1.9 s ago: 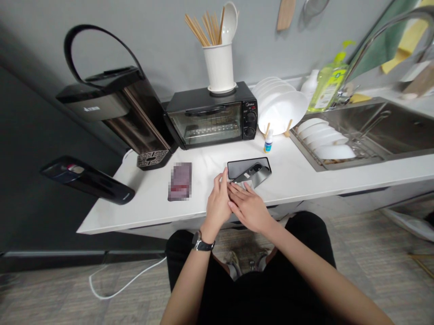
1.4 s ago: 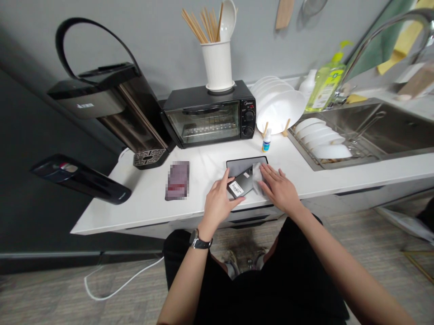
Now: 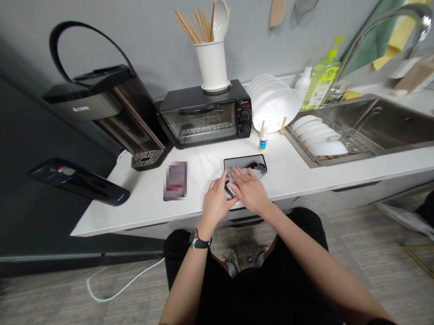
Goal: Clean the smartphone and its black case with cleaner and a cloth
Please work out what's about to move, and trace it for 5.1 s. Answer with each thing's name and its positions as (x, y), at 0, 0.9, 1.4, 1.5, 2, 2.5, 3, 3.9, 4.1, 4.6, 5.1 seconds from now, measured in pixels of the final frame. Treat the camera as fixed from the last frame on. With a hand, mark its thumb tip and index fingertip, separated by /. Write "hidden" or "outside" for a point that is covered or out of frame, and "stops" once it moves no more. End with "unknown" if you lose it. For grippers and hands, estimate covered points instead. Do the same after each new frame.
light gray cleaning cloth: (232, 174) (251, 170) (233, 187) (229, 190) (252, 176) (230, 189) (254, 180) (251, 187) (251, 181) stops
left hand: (233, 194)/(227, 169) (240, 196)/(229, 170) (227, 197)/(227, 170) (232, 197)/(227, 169) (241, 199)/(228, 170) (230, 198)/(227, 170) (242, 202)/(227, 170) (243, 201)/(228, 171) (243, 200)/(228, 170) (227, 200)/(228, 172) (243, 202)/(229, 171)
right hand: (231, 185)/(231, 172) (251, 175)/(251, 162) (229, 203)/(221, 191) (235, 202)/(227, 190) (253, 180)/(251, 166) (232, 204)/(223, 188) (257, 185)/(254, 167) (255, 195)/(250, 176) (255, 187)/(252, 168) (228, 206)/(223, 184) (256, 184)/(253, 166)

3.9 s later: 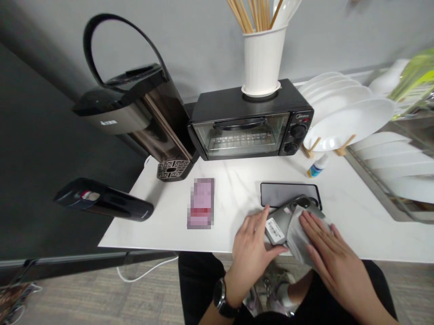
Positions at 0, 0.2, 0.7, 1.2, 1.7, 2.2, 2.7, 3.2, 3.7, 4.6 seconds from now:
light gray cleaning cloth: (300, 235) (300, 226) (301, 225) (302, 224) (270, 227) (301, 221) (272, 229) (310, 231) (285, 228) hidden
left hand: (286, 251)/(269, 206) (287, 250)/(270, 205) (263, 242)/(269, 207) (287, 252)/(271, 206) (263, 238)/(269, 207) (282, 246)/(271, 205) (266, 239)/(267, 210) (274, 238)/(273, 219) (271, 239)/(275, 237) (272, 242)/(281, 231)
right hand: (305, 247)/(300, 220) (306, 234)/(304, 208) (267, 254)/(263, 226) (306, 230)/(305, 204) (271, 253)/(261, 229) (305, 222)/(305, 198) (276, 251)/(264, 230) (318, 235)/(311, 214) (295, 232)/(284, 216) (302, 222)/(295, 198)

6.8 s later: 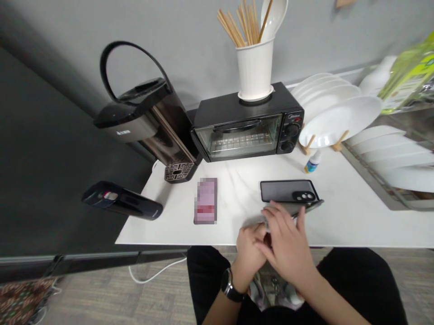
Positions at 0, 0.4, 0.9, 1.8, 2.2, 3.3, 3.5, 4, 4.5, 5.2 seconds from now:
gray smartphone with white sticker: (297, 210) (298, 215) (294, 218) (296, 219) (294, 218) (295, 220) (291, 219) stops
left hand: (268, 229)/(273, 229) (266, 233)/(270, 236) (272, 231)/(279, 223) (273, 230)/(281, 220) (264, 233)/(268, 235) (271, 229)/(280, 221) (271, 228)/(278, 222) (269, 228)/(279, 222) (259, 229)/(265, 232) (265, 228)/(274, 225)
right hand: (260, 231)/(263, 213) (268, 233)/(267, 217) (291, 216)/(285, 207) (309, 209)/(301, 202) (252, 241)/(249, 223) (305, 210)/(295, 205) (299, 210)/(289, 207) (296, 214)/(286, 203) (256, 235)/(251, 223) (281, 217)/(273, 210)

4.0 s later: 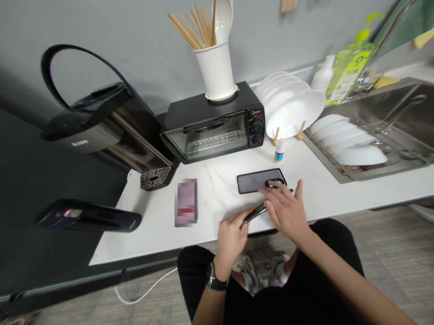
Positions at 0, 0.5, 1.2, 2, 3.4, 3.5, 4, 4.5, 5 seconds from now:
gray smartphone with white sticker: (265, 206) (269, 204) (266, 204) (269, 202) (277, 203) (277, 202) (271, 199) (267, 197) (266, 197)
light gray cleaning cloth: hidden hidden hidden hidden (291, 201) (287, 204) (257, 212) (270, 197) (266, 207)
left hand: (246, 218)/(255, 211) (239, 220)/(245, 222) (244, 218)/(251, 215) (240, 221)/(246, 221) (279, 209)/(277, 205) (278, 206)/(276, 201) (266, 207)/(267, 214) stops
right hand: (267, 201)/(258, 192) (232, 226)/(228, 216) (253, 205)/(248, 201) (240, 216)/(235, 212) (299, 186)/(277, 199) (296, 187)/(273, 200) (253, 200)/(258, 203) (269, 176)/(264, 191) (266, 198)/(264, 201)

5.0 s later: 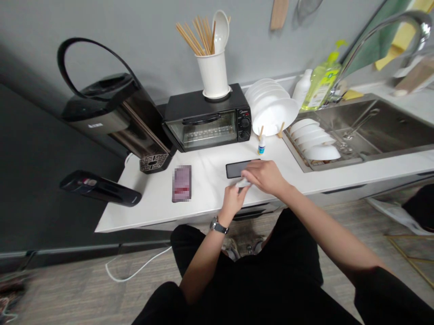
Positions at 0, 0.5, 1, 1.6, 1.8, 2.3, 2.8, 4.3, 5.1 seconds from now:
light gray cleaning cloth: (243, 182) (235, 188) (253, 176) (248, 178) (253, 178) (242, 179) (228, 194) hidden (239, 187)
right hand: (242, 173)/(243, 180) (230, 177)/(237, 180) (247, 160)/(244, 176) (246, 167)/(247, 182) (252, 159)/(244, 178) (237, 170)/(242, 181) (226, 183)/(235, 186) (228, 184)/(235, 187) (232, 175)/(238, 183)

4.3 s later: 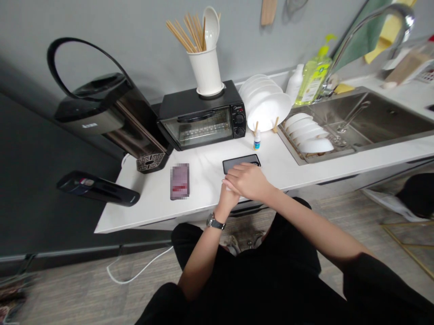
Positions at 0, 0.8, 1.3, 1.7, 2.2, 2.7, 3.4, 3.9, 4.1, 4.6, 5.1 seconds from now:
light gray cleaning cloth: hidden (235, 181) (249, 174) (260, 168) (264, 172) hidden hidden hidden hidden hidden (223, 193)
left hand: (241, 183)/(241, 187) (243, 183)/(243, 187) (243, 183)/(243, 184) (249, 183)/(250, 178) (241, 183)/(239, 185) (237, 186)/(239, 189) (242, 185)/(242, 183) (243, 186)/(244, 183) (243, 186)/(243, 182) (242, 186)/(243, 184) (234, 189)/(236, 193)
right hand: (223, 178)/(231, 182) (228, 169)/(234, 178) (222, 177)/(231, 182) (266, 154)/(259, 170) (271, 154)/(265, 169) (233, 179)/(232, 180) (249, 170)/(246, 174) (255, 170)/(255, 174) (254, 169)/(250, 172) (252, 171)/(250, 174) (222, 198)/(215, 184)

